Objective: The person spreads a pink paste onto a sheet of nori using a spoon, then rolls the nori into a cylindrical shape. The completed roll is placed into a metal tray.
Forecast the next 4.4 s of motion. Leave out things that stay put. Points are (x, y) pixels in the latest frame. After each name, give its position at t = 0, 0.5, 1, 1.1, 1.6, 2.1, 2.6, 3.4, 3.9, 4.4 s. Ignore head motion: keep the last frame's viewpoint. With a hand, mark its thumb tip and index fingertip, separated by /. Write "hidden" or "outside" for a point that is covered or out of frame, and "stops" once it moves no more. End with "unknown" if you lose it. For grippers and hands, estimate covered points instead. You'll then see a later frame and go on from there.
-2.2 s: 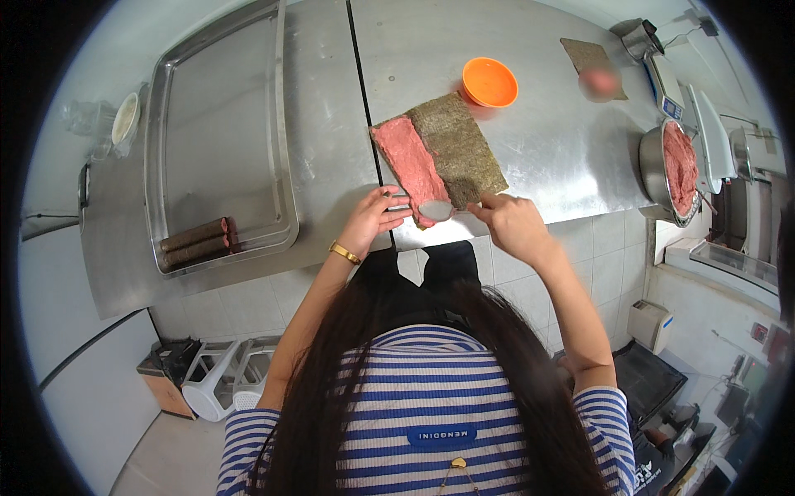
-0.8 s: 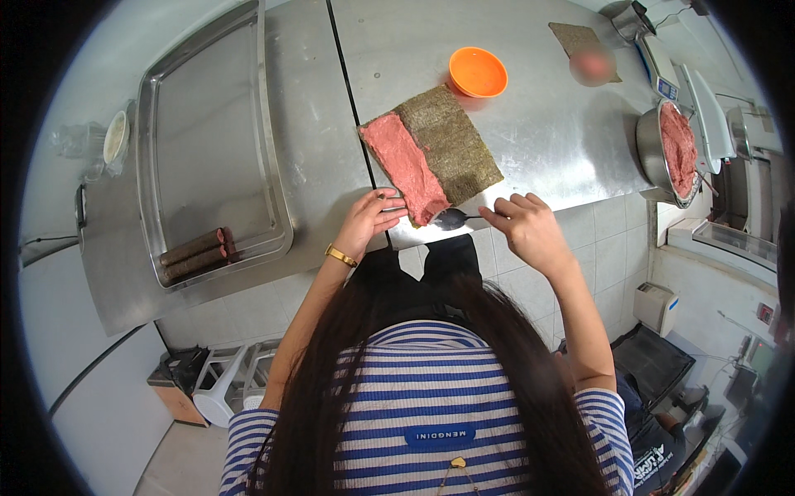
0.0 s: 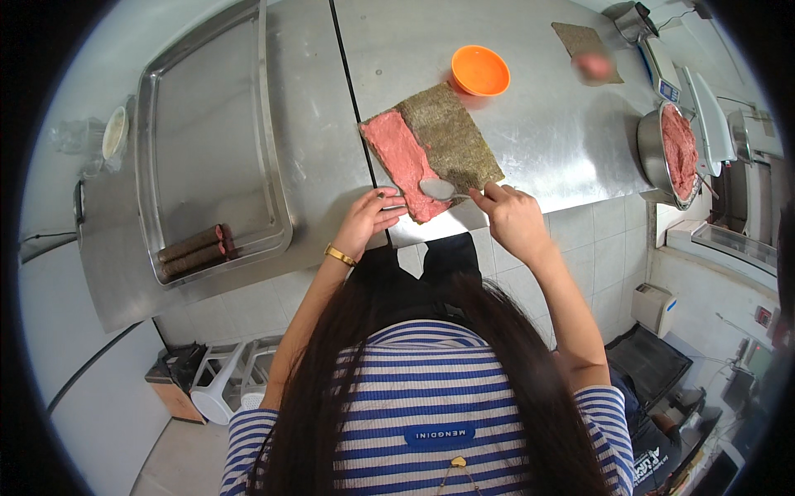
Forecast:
metal spoon: (461, 195) (454, 158) (455, 202) (457, 205) (479, 199) (471, 208) (480, 205) (483, 196) (431, 131) (457, 200)
left hand: (383, 194)/(396, 192) (382, 191)/(392, 187) (381, 187)/(394, 181) (382, 186)/(394, 181) (382, 185)/(394, 180) (382, 185)/(394, 182) (382, 185)/(393, 181) (379, 185)/(391, 181) (371, 172)/(376, 162) (368, 165)/(374, 154)
right hand: (493, 209)/(477, 195) (493, 168)/(471, 156) (493, 211)/(469, 197) (496, 215)/(472, 203) (512, 204)/(493, 191) (504, 214)/(485, 201) (514, 227)/(498, 208) (513, 212)/(497, 192) (464, 143)/(447, 132) (492, 194)/(469, 189)

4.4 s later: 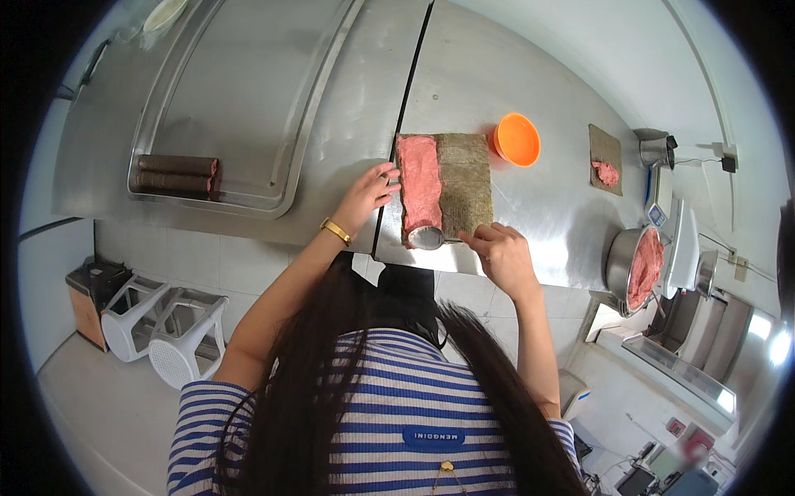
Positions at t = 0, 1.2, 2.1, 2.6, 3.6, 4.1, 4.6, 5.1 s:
metal spoon: (448, 239) (450, 155) (453, 239) (445, 154) (453, 225) (442, 221) (445, 225) (455, 197)
left hand: (385, 173)/(391, 165) (381, 168)/(389, 164) (381, 169)/(388, 166) (377, 169)/(384, 167) (379, 165)/(387, 163) (380, 175)/(389, 178) (382, 177)/(392, 183) (384, 181)/(394, 190)
right hand: (480, 247)/(463, 235) (478, 168)/(468, 154) (486, 240)/(468, 225) (471, 163)/(458, 149) (482, 229)/(464, 215) (466, 239)/(453, 224) (471, 247)/(458, 230) (480, 219)/(467, 203)

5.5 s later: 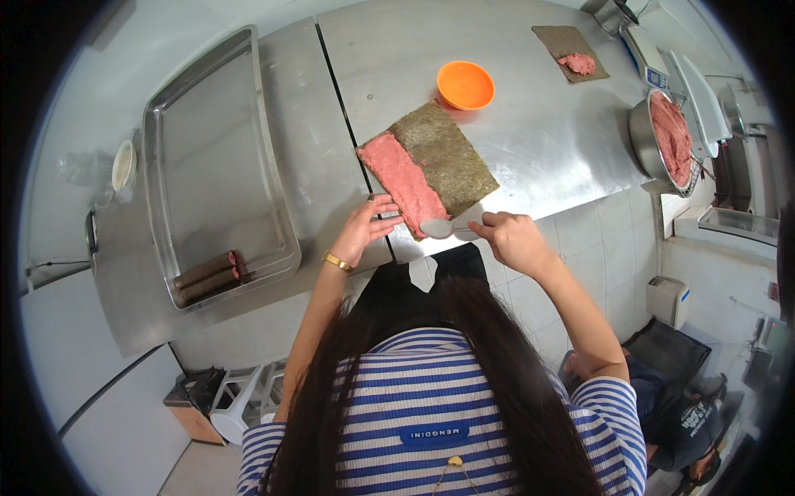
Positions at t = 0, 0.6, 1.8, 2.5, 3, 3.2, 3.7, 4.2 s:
metal spoon: (458, 228) (454, 184) (451, 200) (431, 155) (448, 193) (452, 205) (438, 192) (447, 208)
left hand: (372, 195)/(392, 198) (374, 196)/(393, 198) (379, 208)/(396, 210) (378, 220)/(394, 216) (379, 220)/(394, 215) (379, 221)/(394, 215) (374, 223)/(392, 218) (371, 228)/(391, 222)
right hand: (492, 235)/(474, 225) (480, 193)/(469, 184) (485, 198)/(465, 192) (459, 149)/(442, 148) (481, 185)/(461, 186) (485, 194)/(466, 194) (459, 181)/(444, 179) (474, 202)/(459, 197)

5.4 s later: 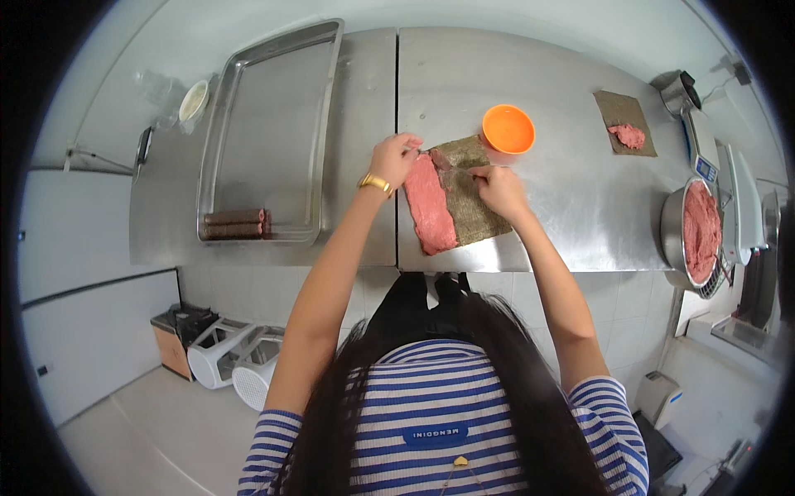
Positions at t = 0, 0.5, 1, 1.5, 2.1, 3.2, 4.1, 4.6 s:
metal spoon: (457, 167) (467, 214) (489, 249) (455, 225) (457, 242) (448, 182) (451, 227) (454, 243)
left hand: (413, 156)/(415, 146) (449, 148)/(451, 136) (451, 129)/(450, 122) (388, 213)/(396, 208) (393, 213)/(402, 210) stops
right hand: (482, 181)/(472, 172) (490, 229)/(479, 220) (514, 267)/(505, 257) (472, 254)/(466, 228) (470, 275)/(470, 246) (485, 209)/(469, 188) (477, 247)/(463, 224) (478, 258)/(461, 241)

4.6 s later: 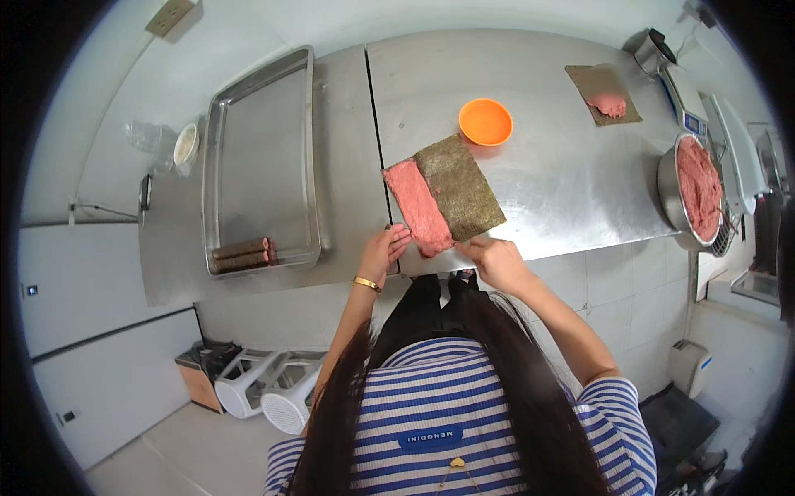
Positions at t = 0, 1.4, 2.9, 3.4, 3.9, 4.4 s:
metal spoon: (452, 247) (442, 168) (507, 163) stops
left hand: (389, 225)/(402, 226) (390, 221)/(405, 223) (404, 210)/(406, 208) (407, 211)/(408, 206) (423, 196)/(415, 185) (428, 195)/(422, 183)
right hand: (478, 257)/(458, 244) (465, 185)/(455, 172) (422, 261)/(432, 251) (437, 252)/(442, 249) (455, 248)/(459, 249) (428, 232)/(433, 203)

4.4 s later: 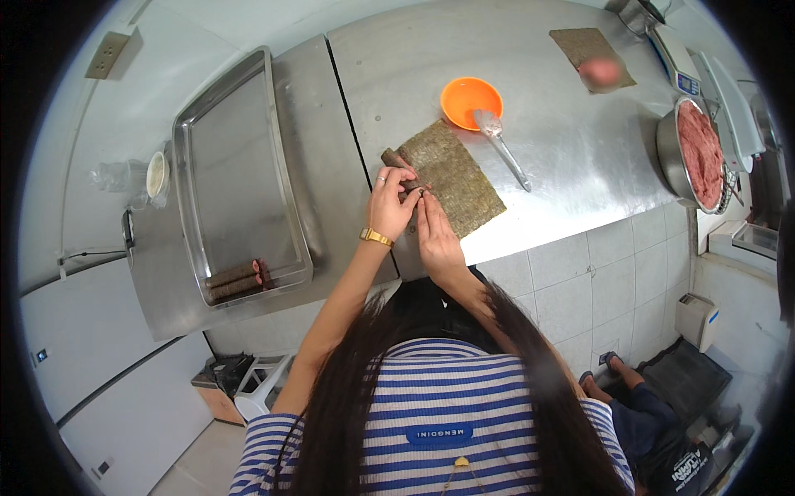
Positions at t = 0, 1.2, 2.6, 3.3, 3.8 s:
nori sheet spread with pink paste: (442, 181) (447, 181) (449, 211) stops
left hand: (418, 190)/(410, 178) (410, 191)/(426, 179) (400, 223)/(408, 213) (401, 221)/(406, 205) (403, 216)/(411, 195)
right hand: (423, 230)/(426, 199) (431, 215)/(436, 186) (466, 249)/(468, 236) (474, 253)/(478, 238) (450, 247)/(452, 221)

